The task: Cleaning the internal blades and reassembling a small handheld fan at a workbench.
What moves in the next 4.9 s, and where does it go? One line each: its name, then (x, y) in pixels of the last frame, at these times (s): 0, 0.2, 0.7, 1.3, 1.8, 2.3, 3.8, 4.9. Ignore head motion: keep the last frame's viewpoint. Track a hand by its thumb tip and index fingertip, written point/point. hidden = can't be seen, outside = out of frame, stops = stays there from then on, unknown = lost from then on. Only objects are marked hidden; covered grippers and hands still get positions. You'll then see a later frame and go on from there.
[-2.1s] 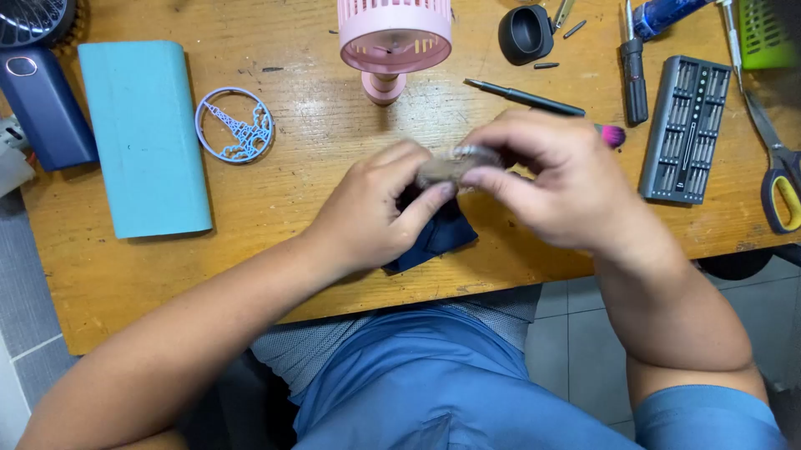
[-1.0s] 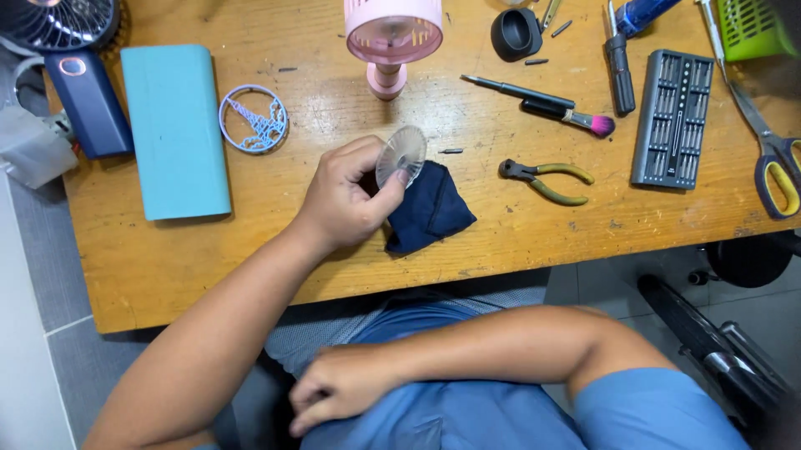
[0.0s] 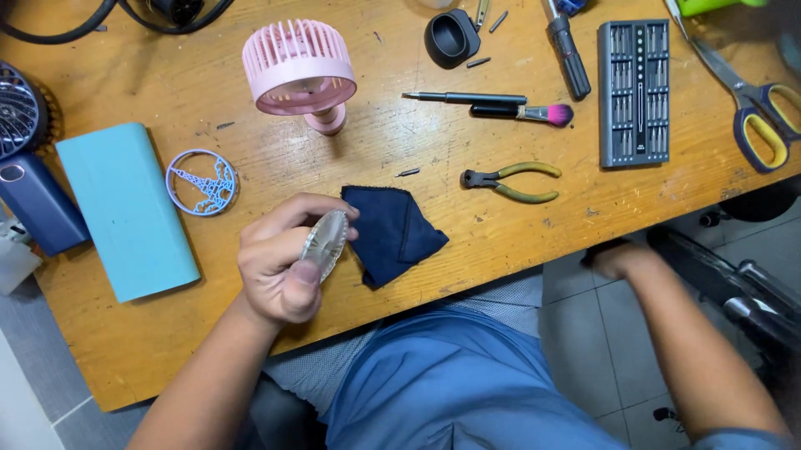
clear plastic fan blade wheel: (324, 245) (337, 233) (351, 184) (365, 178) (352, 179) (354, 170) (339, 166) (371, 178)
makeup brush with pink bristles: (522, 112) (522, 112) (498, 111) (390, 152) (400, 164) (401, 155) (402, 171) (418, 135)
left hand: (321, 258)/(349, 246) (315, 218)/(334, 228) (315, 148)/(378, 136) (337, 165)/(376, 132) (330, 180)/(354, 130) (351, 185)/(356, 123) (349, 203)/(329, 114) (385, 229)/(359, 128)
right hand: (592, 274)/(597, 276) (549, 350)/(539, 346) (523, 114)/(522, 99) (404, 161)/(402, 131) (414, 169)/(413, 148) (411, 157)/(411, 135) (403, 170)/(415, 171) (423, 131)/(431, 137)

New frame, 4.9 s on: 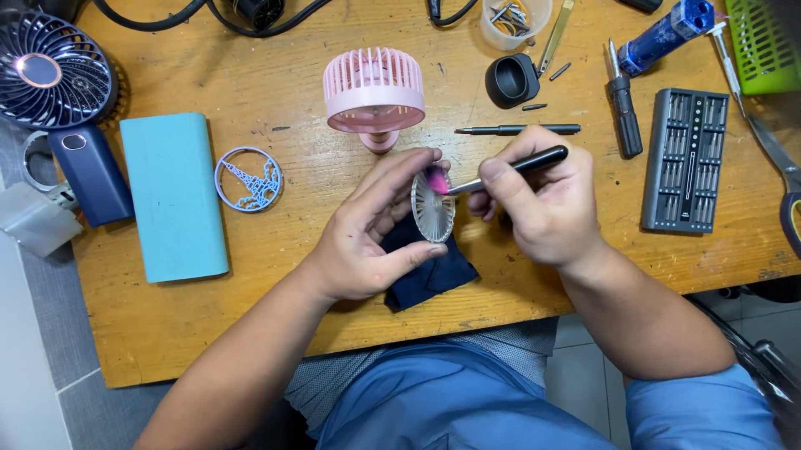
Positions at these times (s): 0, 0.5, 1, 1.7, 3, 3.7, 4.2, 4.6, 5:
clear plastic fan blade wheel: (432, 205) (424, 210) (431, 203) (415, 199) (412, 193) (427, 197) (413, 191) (414, 193) (421, 199)
makeup brush with pink bristles: (497, 174) (489, 183) (516, 168) (489, 200) (481, 226) (477, 235) (506, 216) (497, 215) (515, 190)
left hand: (436, 255)/(430, 157) (413, 224)/(428, 163) (425, 251)/(436, 156) (402, 197)/(417, 151) (386, 179)/(422, 135) (418, 200)/(433, 143) (388, 189)/(418, 139) stops
right hand: (489, 168)/(495, 175) (471, 190)/(479, 179) (506, 163)/(517, 164) (473, 195)/(484, 202) (460, 231)/(463, 220) (451, 243)/(458, 225) (492, 214)/(492, 199) (479, 211)/(482, 220) (503, 187)/(503, 183)

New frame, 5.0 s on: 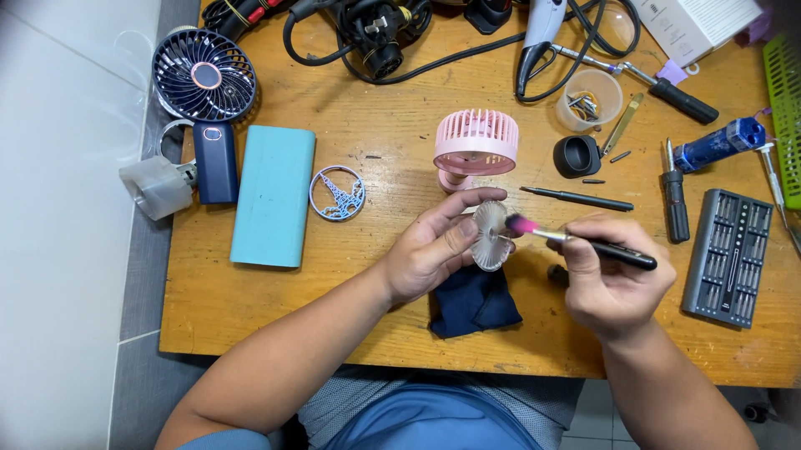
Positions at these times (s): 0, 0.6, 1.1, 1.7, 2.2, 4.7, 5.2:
makeup brush with pink bristles: (581, 243) (556, 274) (550, 255) (549, 271) (569, 289) (587, 195) (587, 195)
left hand: (470, 219)/(497, 189) (474, 225)/(497, 185) (473, 235)/(503, 199) (469, 241)/(498, 203) (456, 224)/(473, 229) (440, 223)/(421, 250) (440, 218)/(423, 230)
right hand: (572, 237)/(570, 235) (544, 271)/(539, 269) (524, 255)/(528, 246) (522, 271)/(519, 270) (543, 301)/(548, 279) unknown

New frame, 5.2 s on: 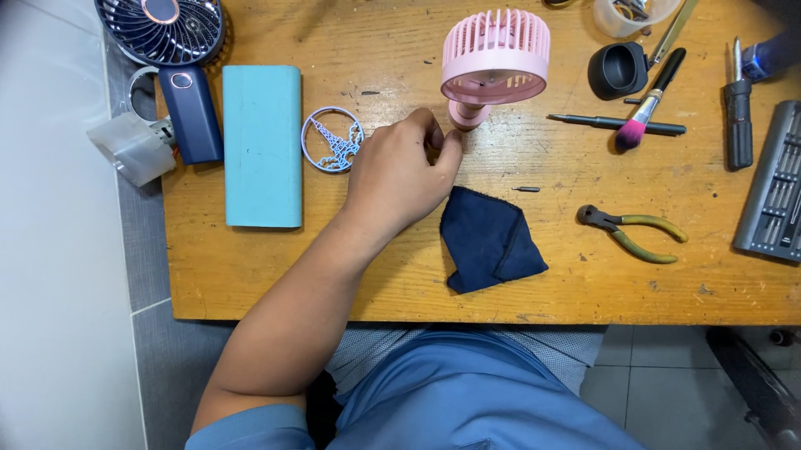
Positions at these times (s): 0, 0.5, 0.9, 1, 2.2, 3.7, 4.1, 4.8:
clear plastic fan blade wheel: hidden hidden (533, 168) (531, 166) (520, 159) (523, 183) stops
pink handheld fan body: (493, 63) (493, 63) (474, 82) (471, 78) (516, 169) (527, 178) (526, 179) (524, 186)
left hand: (453, 142)/(434, 157) (465, 144)/(410, 31) (468, 138)/(437, 43) (470, 137)/(435, 44) (497, 219)/(481, 95) (498, 241)/(495, 112) (501, 244)/(496, 116) (497, 244)/(499, 122)

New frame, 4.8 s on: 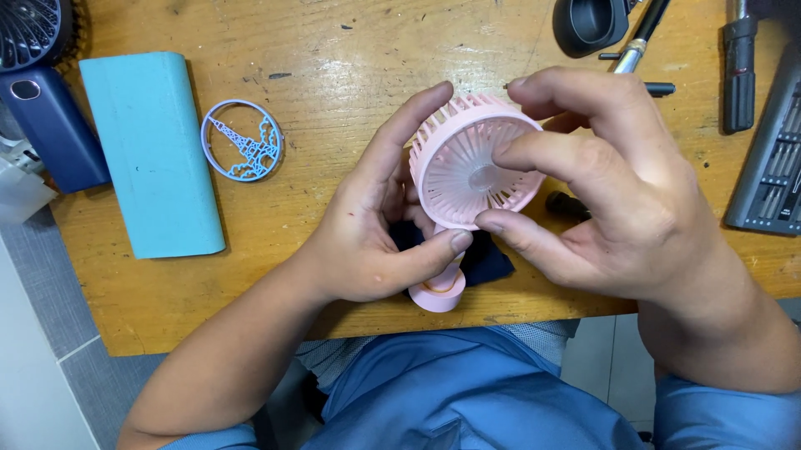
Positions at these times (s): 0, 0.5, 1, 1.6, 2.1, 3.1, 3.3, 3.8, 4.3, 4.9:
clear plastic fan blade wheel: (483, 174) (484, 206) (484, 222) (481, 211) (483, 210) (469, 205) (467, 209) (461, 216) (458, 177) (432, 151)
pink handheld fan body: (473, 181) (473, 212) (474, 226) (473, 212) (468, 209) (455, 209) (451, 214) (447, 221) (449, 181) (428, 159)
left hand: (455, 243)/(441, 92) (438, 263)/(473, 127) (445, 273)/(481, 147) (440, 263)/(470, 128) (439, 264)/(469, 126) (446, 267)/(455, 126) (446, 269)/(456, 130) (446, 272)/(459, 136) (429, 244)/(418, 92) (435, 188)/(393, 70)
right hand: (482, 210)/(506, 149) (467, 258)/(525, 176) (453, 278)/(531, 195) (455, 256)/(529, 186) (466, 236)/(491, 188) (443, 220)/(450, 202) (453, 213)/(460, 210) (456, 216)/(456, 214) (507, 173)/(511, 157) (488, 192)/(499, 144)

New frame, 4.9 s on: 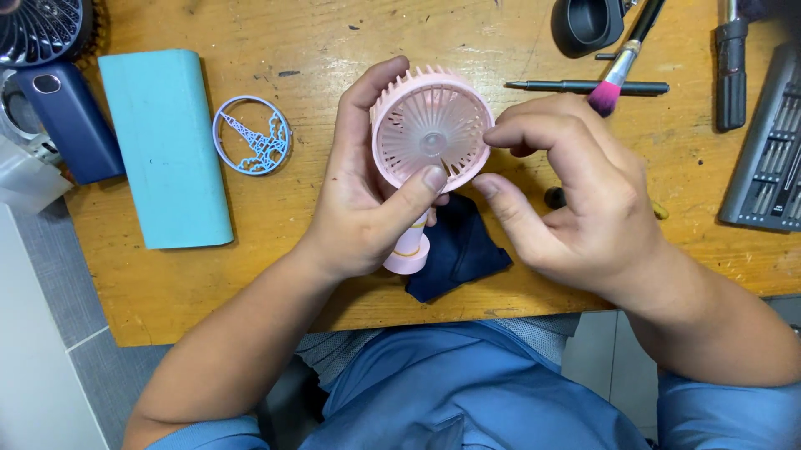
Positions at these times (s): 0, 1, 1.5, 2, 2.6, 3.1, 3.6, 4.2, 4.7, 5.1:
clear plastic fan blade wheel: (432, 140) (396, 124) (400, 123) (407, 123) (434, 139) (414, 130) (430, 133) (418, 124) (437, 143) (443, 140)
pink handheld fan body: (428, 148) (394, 149) (398, 148) (404, 137) (423, 135) (405, 135) (417, 137) (408, 135) (424, 147) (431, 149)
slim dark precision screwdriver: (587, 86) (587, 86) (577, 86) (523, 120) (517, 157) (546, 152) (542, 124) (550, 86) stops
left hand: (434, 175)/(396, 62) (386, 129)/(386, 71) (390, 132)/(386, 56) (402, 143)/(368, 47) (433, 163)/(417, 66) (413, 143)/(386, 46) (427, 150)/(384, 47) (420, 138)/(378, 45) (434, 163)/(398, 56) (443, 155)/(401, 61)
right hand: (485, 180)/(496, 132) (562, 122)/(569, 94) (573, 94)/(579, 66) (542, 124)/(540, 104) (545, 162)/(534, 142) (570, 157)/(571, 134) (568, 138)/(561, 104) (553, 92)/(547, 78) (530, 94)/(530, 88) (530, 106)/(525, 46)

